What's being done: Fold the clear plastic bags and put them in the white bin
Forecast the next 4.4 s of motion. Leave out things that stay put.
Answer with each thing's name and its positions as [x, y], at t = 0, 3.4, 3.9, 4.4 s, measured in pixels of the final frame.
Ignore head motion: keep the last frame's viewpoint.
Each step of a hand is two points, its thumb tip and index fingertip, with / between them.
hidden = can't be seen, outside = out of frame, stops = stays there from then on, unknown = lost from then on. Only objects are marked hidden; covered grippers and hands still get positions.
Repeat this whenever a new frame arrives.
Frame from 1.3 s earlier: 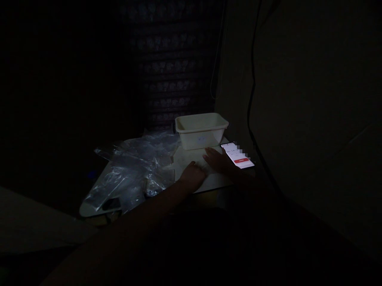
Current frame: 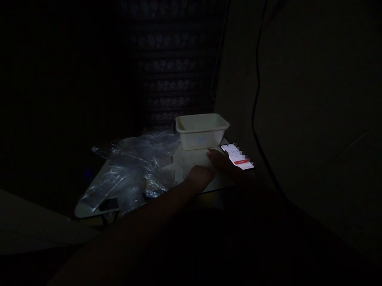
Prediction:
left hand: [209, 178]/[209, 180] [186, 165]/[185, 155] [184, 161]/[184, 156] [195, 166]/[192, 156]
right hand: [214, 160]/[205, 156] [209, 156]/[208, 158] [211, 158]/[208, 156] [216, 155]/[213, 153]

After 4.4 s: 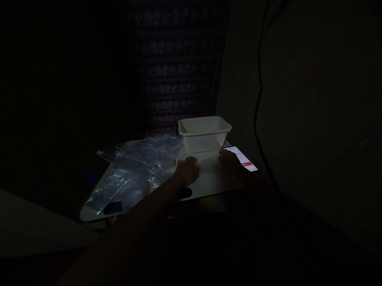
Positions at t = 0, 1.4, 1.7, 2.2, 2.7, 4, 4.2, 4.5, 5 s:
clear plastic bag: [205, 165] [203, 167] [203, 167] [203, 167] [202, 168] [197, 159] [196, 158] [198, 159] [199, 158]
left hand: [198, 169]/[195, 159] [199, 173]/[195, 163] [199, 173]/[195, 164] [199, 174]/[195, 165] [200, 176]/[194, 166] [192, 162]/[191, 158] stops
right hand: [219, 157]/[216, 156] [210, 169]/[206, 166] [213, 169]/[209, 164] [211, 160]/[209, 161] [211, 161]/[211, 162] [210, 151]/[208, 160] [205, 153]/[202, 164] [203, 165]/[206, 168] [203, 163]/[207, 166]

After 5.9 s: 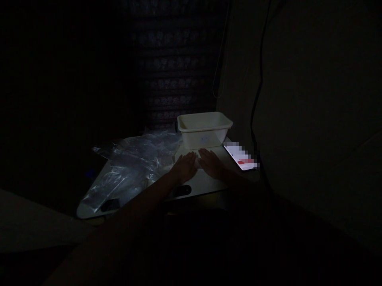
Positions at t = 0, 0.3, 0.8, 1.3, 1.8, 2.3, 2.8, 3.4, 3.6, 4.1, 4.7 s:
clear plastic bag: [197, 161] [195, 167] [195, 168] [195, 168] [195, 169] [197, 167] [194, 159] [196, 157] [196, 157] [193, 163] [193, 162]
left hand: [196, 168]/[196, 156] [201, 177]/[200, 160] [201, 177]/[198, 161] [200, 178]/[197, 162] [202, 177]/[198, 162] [201, 173]/[196, 163] [189, 159]/[187, 163] [191, 159]/[188, 164] [192, 158]/[190, 162] [189, 157]/[189, 159] [185, 156]/[187, 158]
right hand: [199, 160]/[197, 153] [192, 167]/[193, 158] [191, 168]/[193, 160] unknown

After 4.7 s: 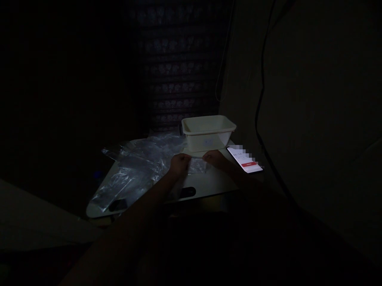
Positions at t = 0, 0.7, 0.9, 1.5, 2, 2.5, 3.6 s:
clear plastic bag: [198, 164] [200, 163] [201, 164] [203, 159] [203, 156] [202, 156] [211, 121]
left hand: [190, 159]/[191, 161] [195, 158]/[193, 161] [196, 163]/[193, 160] [199, 165]/[196, 166] [196, 162]/[195, 164] [194, 161]/[194, 162] [186, 128]/[177, 127]
right hand: [203, 159]/[203, 162] [208, 159]/[209, 161] [208, 158]/[208, 159] [207, 157]/[208, 158] [206, 158]/[207, 157] [207, 156]/[208, 156] [216, 121]/[217, 124]

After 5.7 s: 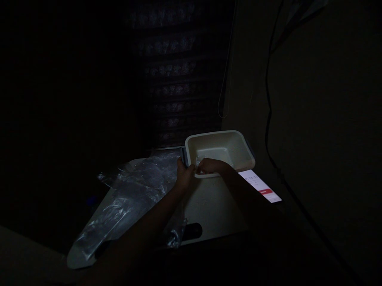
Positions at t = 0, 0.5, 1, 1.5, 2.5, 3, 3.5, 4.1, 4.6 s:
clear plastic bag: hidden hidden hidden [169, 192] [174, 191] [172, 191] [184, 194] [195, 196] [202, 196]
left hand: [192, 166]/[185, 156] [193, 162]/[187, 154] [191, 152]/[189, 153] [179, 158]/[176, 154] [178, 171]/[181, 167] [178, 167]/[177, 170] [182, 178]/[187, 175] [190, 180]/[191, 178] [188, 182]/[191, 178]
right hand: [197, 173]/[200, 175] [215, 154]/[211, 157] [217, 150]/[217, 155] [216, 147]/[212, 148] [213, 183]/[214, 187] [211, 181]/[212, 186] [202, 178]/[200, 162] [211, 173]/[207, 174] [218, 171]/[214, 172]

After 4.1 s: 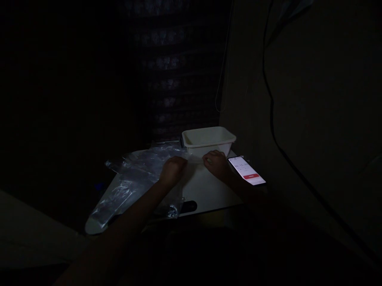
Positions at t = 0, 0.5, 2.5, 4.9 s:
clear plastic bag: [191, 180] [197, 179] [206, 183] [207, 178]
left hand: [187, 166]/[188, 165] [185, 168]/[188, 165] [193, 183]/[197, 180] [208, 196]/[200, 179]

